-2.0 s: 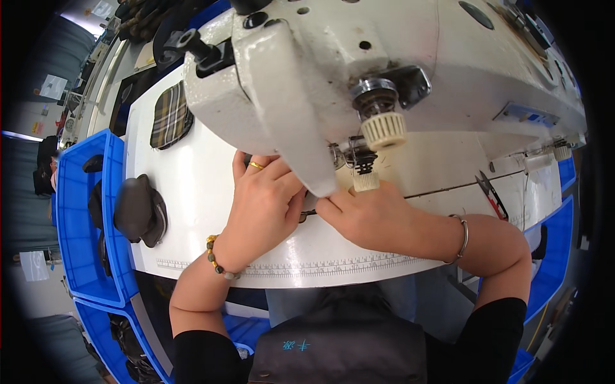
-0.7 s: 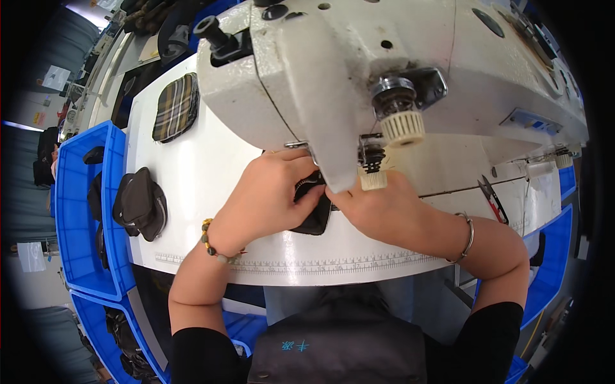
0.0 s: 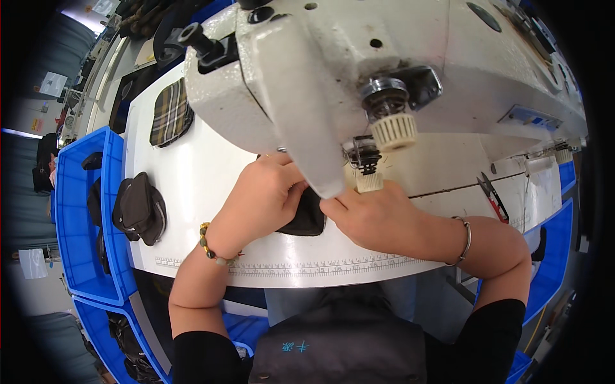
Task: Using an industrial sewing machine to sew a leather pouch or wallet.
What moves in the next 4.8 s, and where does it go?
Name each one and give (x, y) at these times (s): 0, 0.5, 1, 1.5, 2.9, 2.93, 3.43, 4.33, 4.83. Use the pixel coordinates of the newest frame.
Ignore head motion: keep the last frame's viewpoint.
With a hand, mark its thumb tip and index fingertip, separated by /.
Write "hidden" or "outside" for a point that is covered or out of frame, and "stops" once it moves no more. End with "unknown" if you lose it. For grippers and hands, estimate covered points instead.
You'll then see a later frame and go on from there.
dark brown zippered pouch: (304, 209) (314, 212) (311, 209) (298, 206) (291, 181) (291, 181) (497, 272) hidden hidden
plaid fabric panel: (171, 113) (171, 113) (171, 113) (171, 113) (171, 113) (171, 113) (173, 104) (257, 190) (272, 204)
left hand: (303, 183)/(315, 172) (303, 184)/(319, 171) (307, 175)/(312, 167) (312, 179)/(306, 165) (274, 136)/(269, 128) (273, 135)/(268, 127) (182, 122)/(175, 117) outside unknown
right hand: (342, 213)/(345, 212) (345, 214)/(348, 213) (348, 210)/(352, 209) (338, 210)/(331, 196) (346, 192)/(333, 174) (347, 191)/(334, 173) (531, 278)/(535, 280) (322, 233)/(302, 200) (320, 232)/(315, 210)

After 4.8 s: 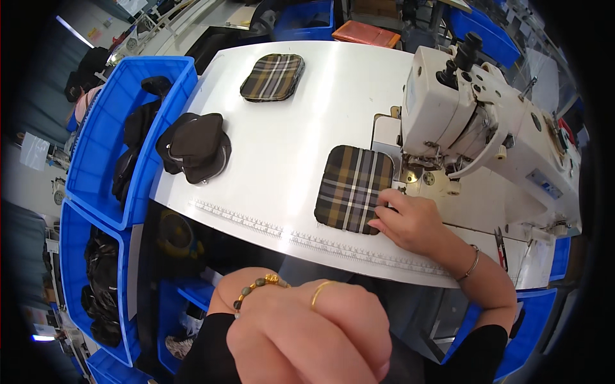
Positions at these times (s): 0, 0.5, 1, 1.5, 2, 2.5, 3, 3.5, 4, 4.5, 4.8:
plaid fabric panel: (354, 189) (358, 192) (354, 189) (354, 185) (351, 187) (360, 186) (360, 186) (360, 186) (360, 186) (362, 186) (377, 228)
dark brown zippered pouch: (198, 140) (198, 140) (198, 140) (197, 141) (188, 138) (319, 262) (357, 275) (334, 254) (345, 268) (318, 247) (341, 203)
left hand: outside outside outside (189, 150)/(173, 150) (161, 139)/(158, 137) (306, 240)/(323, 228) (350, 267)/(349, 271) (271, 234)/(287, 228) (340, 255)/(334, 250) (322, 204)/(319, 203) (378, 176)/(379, 173)
right hand: (372, 231)/(376, 211) (381, 221)/(379, 204) (379, 218)/(375, 202) (379, 212)/(374, 196) (378, 212)/(372, 195) (382, 222)/(358, 238) (369, 270)/(370, 280) (383, 282)/(372, 273) (361, 271)/(382, 264) (376, 243)/(382, 237) (385, 218)/(386, 209)

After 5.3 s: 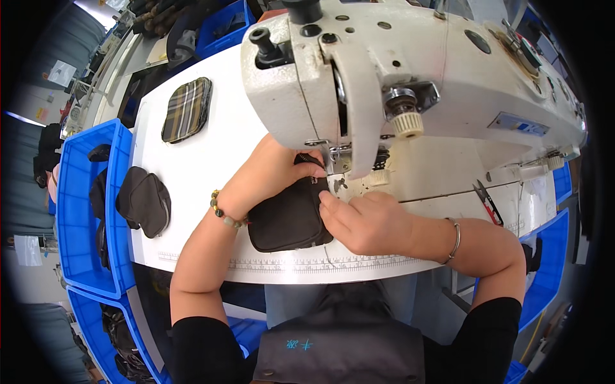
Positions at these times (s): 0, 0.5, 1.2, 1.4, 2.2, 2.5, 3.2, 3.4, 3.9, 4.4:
dark brown zippered pouch: (288, 211) (288, 215) (290, 211) (295, 193) (296, 181) (311, 180) (306, 165) (295, 155) (307, 174) (306, 175)
left hand: (324, 171)/(320, 162) (325, 170)/(318, 161) (316, 169)/(316, 156) (317, 145)/(324, 129) (312, 127)/(311, 108) (305, 199)/(311, 170) (305, 172)/(310, 155) (308, 184)/(318, 168) (323, 194)/(318, 168) (320, 188)/(322, 176)
right hand: (341, 216)/(334, 209) (339, 226)/(338, 216) (343, 221)/(337, 210) (345, 204)/(336, 187) (353, 192)/(334, 168) (341, 176)/(336, 169) (348, 175)/(355, 168) (342, 185)/(350, 178) (353, 185)/(354, 181) (350, 192)/(350, 188)

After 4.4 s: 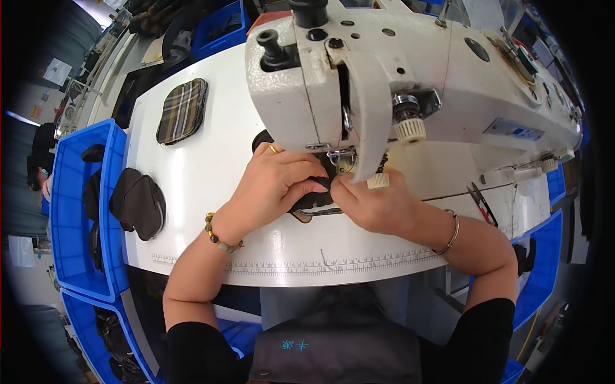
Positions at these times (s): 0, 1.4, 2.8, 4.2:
dark brown zippered pouch: (303, 178) (299, 169) (302, 176) (291, 182)
left hand: (316, 190)/(319, 178) (328, 173)/(315, 159) (312, 180)/(318, 166) (317, 166)/(321, 155)
right hand: (346, 194)/(347, 190) (352, 206)/(352, 203) (348, 196)/(348, 192) (358, 190)/(343, 170)

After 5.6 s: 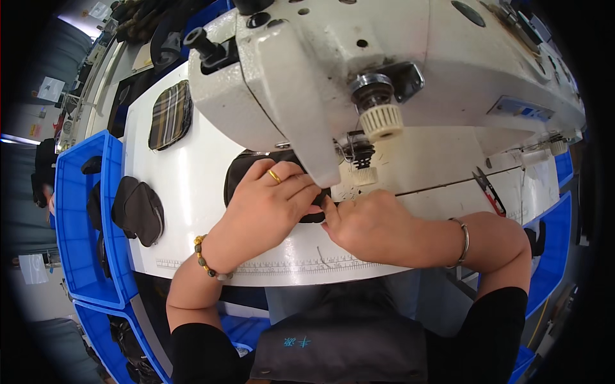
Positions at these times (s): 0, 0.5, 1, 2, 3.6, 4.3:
dark brown zippered pouch: (269, 173) (270, 169) (277, 167) (290, 175) (284, 163) (283, 163)
left hand: (311, 214)/(316, 187) (317, 199)/(317, 178) (316, 187)/(311, 168) (304, 199)/(301, 163) (310, 165)/(307, 151) (311, 168)/(313, 148)
right hand: (341, 221)/(339, 208) (343, 214)/(344, 207) (338, 173)/(340, 168) (345, 181)/(350, 183) (347, 196)/(346, 191) (335, 171)/(333, 171)

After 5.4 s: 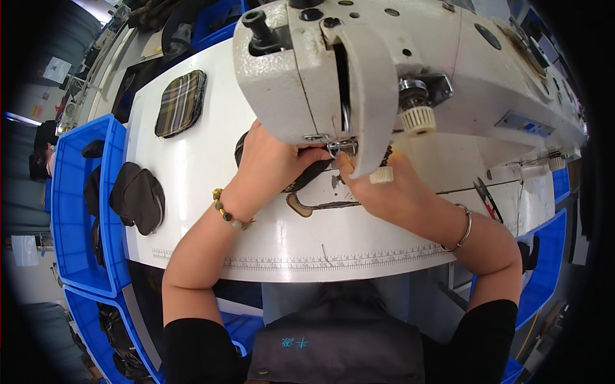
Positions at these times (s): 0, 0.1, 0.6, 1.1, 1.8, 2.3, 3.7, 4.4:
dark brown zippered pouch: (293, 168) (292, 169) (292, 182) (291, 199) (301, 188) (295, 176) (296, 167) (267, 146)
left hand: (320, 159)/(319, 142) (318, 159)/(318, 142) (318, 156)/(320, 138) (313, 153)/(311, 136) (324, 231)/(329, 185) (312, 215)/(330, 178) (305, 181)/(318, 169) (304, 175)/(325, 162)
right hand: (367, 184)/(353, 173) (367, 185)/(353, 175) (366, 189)/(363, 191) (351, 202)/(340, 188) (345, 226)/(351, 217) (347, 211)/(351, 205) (351, 198)/(352, 195) (352, 194)/(349, 191)

